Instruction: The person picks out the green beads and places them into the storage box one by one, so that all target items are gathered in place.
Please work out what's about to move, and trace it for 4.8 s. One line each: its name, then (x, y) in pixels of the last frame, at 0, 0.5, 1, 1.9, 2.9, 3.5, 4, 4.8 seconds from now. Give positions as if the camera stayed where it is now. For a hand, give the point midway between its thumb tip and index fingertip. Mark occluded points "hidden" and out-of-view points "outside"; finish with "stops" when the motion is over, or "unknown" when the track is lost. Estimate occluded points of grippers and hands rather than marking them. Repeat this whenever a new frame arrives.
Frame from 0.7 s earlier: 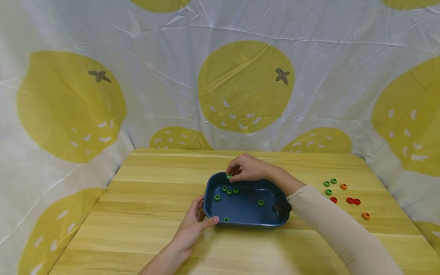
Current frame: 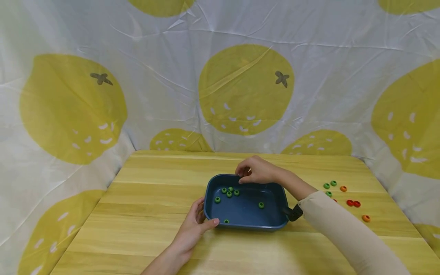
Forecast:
green bead: (329, 194) (329, 194) (329, 194) (329, 194) (329, 194) (329, 191) (326, 186) (310, 181)
right hand: (233, 180) (247, 178) (264, 178) (309, 180) (324, 195) (323, 193) (320, 188) (305, 184)

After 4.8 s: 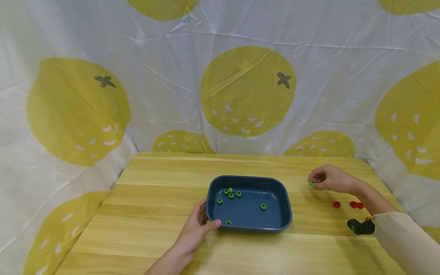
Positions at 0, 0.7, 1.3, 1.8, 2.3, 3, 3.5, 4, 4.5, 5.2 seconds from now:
green bead: (312, 183) (295, 178) (276, 180) (251, 179) (236, 180) (241, 191) stops
right hand: (307, 186) (291, 182) (270, 183) (246, 181) (231, 182) (242, 180) (258, 177) (274, 176) (292, 174) (313, 172)

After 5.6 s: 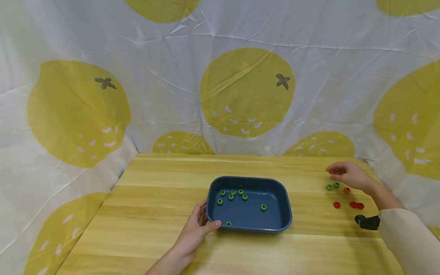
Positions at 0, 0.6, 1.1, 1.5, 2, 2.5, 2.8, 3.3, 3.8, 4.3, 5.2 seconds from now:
green bead: (336, 185) (336, 185) (335, 184) (337, 182) (332, 177) (318, 177) (308, 176) (293, 174) (279, 173) (263, 173) (243, 178)
right hand: (324, 174) (331, 187) (330, 187) (332, 185) (326, 181) (312, 179) (303, 179) (288, 178) (275, 178) (258, 178) (238, 182)

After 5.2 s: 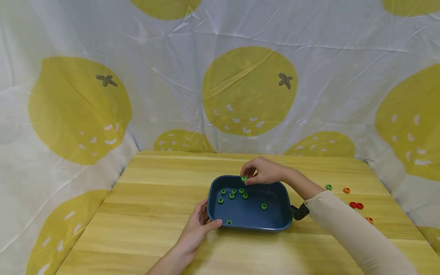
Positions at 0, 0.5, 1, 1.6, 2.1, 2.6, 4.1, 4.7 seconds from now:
green bead: (244, 178) (225, 215) stops
green bead: (329, 187) (329, 187) (329, 187) (329, 187) (329, 187) (329, 187) (329, 181) (313, 175)
right hand: (239, 181) (246, 179) (262, 177) (286, 178) (300, 176) (313, 177) (323, 184) (308, 178)

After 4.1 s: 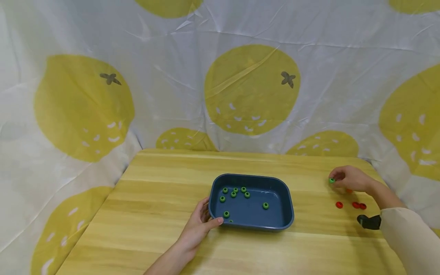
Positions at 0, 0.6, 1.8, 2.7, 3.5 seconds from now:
green bead: (332, 180) (315, 175) (282, 171) (254, 175) hidden
right hand: (326, 184) (310, 178) (278, 175) (251, 178) unknown

